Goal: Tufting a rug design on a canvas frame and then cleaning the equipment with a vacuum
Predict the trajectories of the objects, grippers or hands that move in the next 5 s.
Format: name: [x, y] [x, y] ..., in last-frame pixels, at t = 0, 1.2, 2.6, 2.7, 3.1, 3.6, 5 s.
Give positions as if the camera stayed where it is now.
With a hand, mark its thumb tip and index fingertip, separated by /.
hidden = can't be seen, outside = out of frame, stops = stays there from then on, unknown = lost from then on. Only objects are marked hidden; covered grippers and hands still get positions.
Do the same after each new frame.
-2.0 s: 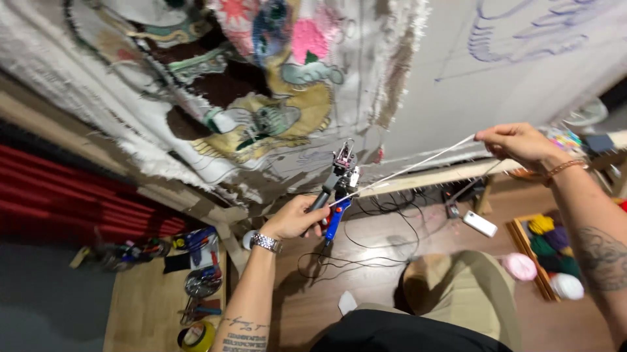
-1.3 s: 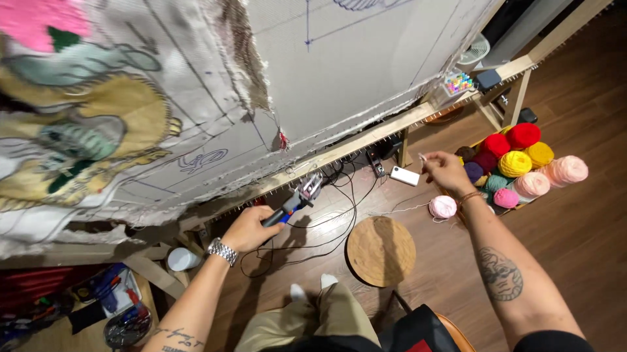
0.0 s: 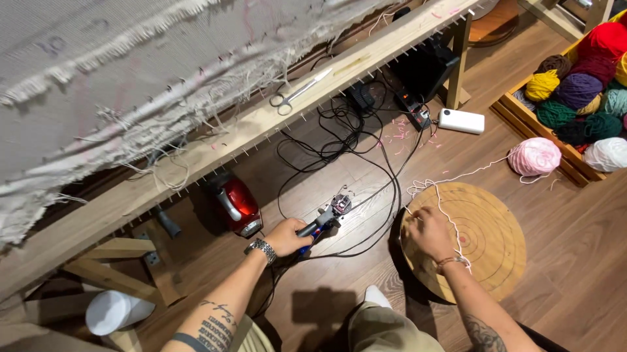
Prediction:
tufting gun with blue handle: [326, 219] [325, 243] stops
red handheld vacuum with grey hose: [235, 203] [234, 211] outside [162, 347] [228, 336] [267, 325] [300, 312]
light pink yarn strand: [441, 207] [433, 250] stops
left hand: [309, 246]/[301, 249] [239, 202]/[233, 209] [124, 351]/outside [145, 336]/[124, 350] [227, 290]/[200, 294] [268, 291]/[244, 286] [293, 287]/[283, 279]
right hand: [411, 224]/[413, 219] [370, 270]/[357, 262] [405, 89]/[398, 116] [436, 105]/[427, 116] [538, 143]/[532, 142] [398, 213]/[403, 214] [384, 232]/[377, 225]

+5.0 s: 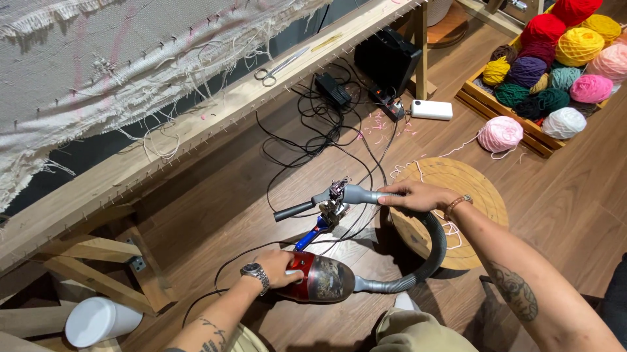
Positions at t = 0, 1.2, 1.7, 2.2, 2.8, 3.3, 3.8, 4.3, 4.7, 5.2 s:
tufting gun with blue handle: [330, 208] [329, 214] [327, 227] [336, 243] [330, 238] [319, 215] [313, 206] [314, 220] [312, 219] [305, 217]
red handheld vacuum with grey hose: [312, 278] [309, 291] [304, 291] [306, 293] [298, 288] [298, 286] [306, 293] stops
left hand: [298, 274]/[287, 269] [334, 208]/[330, 197] [320, 232]/[321, 217] [337, 263]/[329, 242] [325, 250]/[327, 233] [316, 221]/[314, 205] [308, 210]/[302, 191] [292, 217]/[292, 203] [285, 217]/[284, 203] [273, 215]/[271, 203]
right hand: [383, 200]/[375, 199] [379, 204]/[375, 208] [388, 208]/[387, 211] [374, 221]/[367, 213] [357, 225]/[351, 215] [365, 188]/[366, 194] [356, 181]/[367, 193] [355, 171]/[372, 182] [362, 177]/[372, 187] [354, 178]/[362, 188]

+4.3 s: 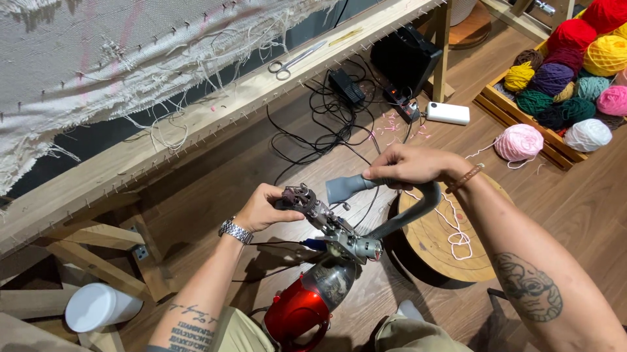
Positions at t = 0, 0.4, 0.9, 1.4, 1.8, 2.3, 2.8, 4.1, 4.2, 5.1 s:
tufting gun with blue handle: [326, 225] [324, 223] [318, 220] [322, 242] [316, 244] [302, 228] [302, 229] [298, 207] [295, 204] [291, 207]
red handheld vacuum with grey hose: [312, 298] [310, 301] [312, 302] [297, 297] [294, 302] [304, 300] [301, 299] [299, 288] [295, 285] [300, 289]
left hand: [302, 219]/[304, 204] [295, 218]/[295, 204] [283, 216]/[282, 203] [293, 232]/[293, 221] [290, 231]/[291, 222] [293, 236]/[287, 209] [289, 232]/[288, 212] [285, 211]/[276, 190] [283, 207]/[273, 187] [277, 214]/[268, 191]
right hand: [371, 175]/[389, 188] [379, 183]/[388, 194] [370, 183]/[377, 194] [361, 201]/[347, 192] [385, 198]/[373, 190] [355, 212]/[348, 204] [364, 211]/[353, 202] [345, 186]/[335, 171] [339, 183]/[331, 166] [323, 168]/[323, 171]

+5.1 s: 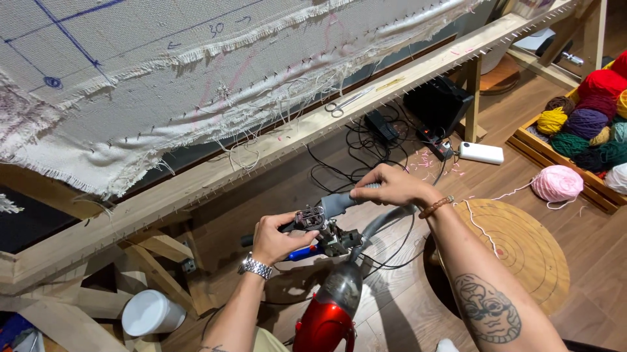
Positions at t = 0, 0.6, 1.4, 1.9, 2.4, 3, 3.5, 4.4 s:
tufting gun with blue handle: [323, 231] [325, 236] [343, 264] [312, 219] [303, 208] [298, 208] [301, 212] [297, 222]
red handheld vacuum with grey hose: [331, 308] [328, 314] [317, 323] [329, 319] [328, 319] [327, 319] [322, 312] [324, 313]
left hand: [311, 237]/[303, 215] [305, 236]/[300, 218] [316, 248]/[314, 237] [316, 223]/[302, 209] [304, 216]/[293, 207] [298, 219]/[289, 207] [300, 222]/[292, 208] [306, 225]/[297, 214]
right hand: [357, 195]/[356, 199] [362, 193]/[360, 190] [370, 206]/[360, 200] [353, 195]/[359, 201] [335, 190]/[345, 209] [329, 204]/[332, 208] [333, 212]/[334, 204] [334, 204]/[339, 198]

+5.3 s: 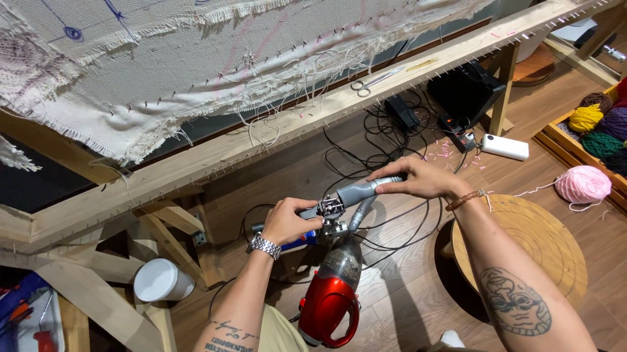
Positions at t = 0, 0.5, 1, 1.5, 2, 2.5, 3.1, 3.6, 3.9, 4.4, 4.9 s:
tufting gun with blue handle: [327, 219] [330, 222] [331, 241] [334, 244] [337, 245] [328, 242] [328, 232] [325, 227] [321, 226] [322, 221] [313, 224]
left hand: [324, 221]/[315, 204] [325, 228]/[320, 210] [339, 256]/[314, 234] [341, 258]/[316, 237] [342, 259]/[321, 237] [346, 247]/[318, 234] [344, 248]/[327, 225] [333, 218]/[337, 201] [329, 215]/[333, 201] [325, 210]/[327, 193] [318, 202]/[319, 185]
right hand: [380, 192]/[370, 181] [377, 200]/[368, 188] [374, 216]/[370, 204] [374, 226]/[372, 212] [374, 201]/[372, 204] [354, 212]/[355, 200] [358, 215]/[364, 205] [357, 193]/[372, 194] [351, 191]/[366, 196] [353, 187]/[364, 191] [350, 189]/[358, 199]

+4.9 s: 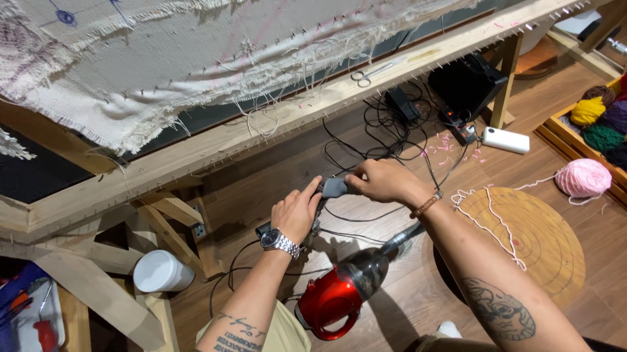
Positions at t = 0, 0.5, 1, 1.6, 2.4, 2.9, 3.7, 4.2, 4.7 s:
tufting gun with blue handle: [313, 215] [314, 220] [319, 211] [327, 212] [333, 240] [330, 242] [327, 246] [320, 229] [313, 223]
left hand: [319, 193]/[320, 176] [315, 192]/[313, 175] [313, 188]/[304, 170] [295, 180]/[303, 197] [314, 186]/[308, 220] [313, 184]/[311, 222] [328, 200]/[306, 228] [304, 185]/[302, 219] [301, 189]/[303, 214]
right hand: [351, 180]/[359, 190] [346, 198]/[337, 183] [351, 186]/[343, 168] [366, 196]/[350, 175] [349, 206]/[339, 189] [351, 216]/[337, 202] [357, 234]/[346, 224] [360, 198]/[354, 185] [376, 215]/[376, 201]

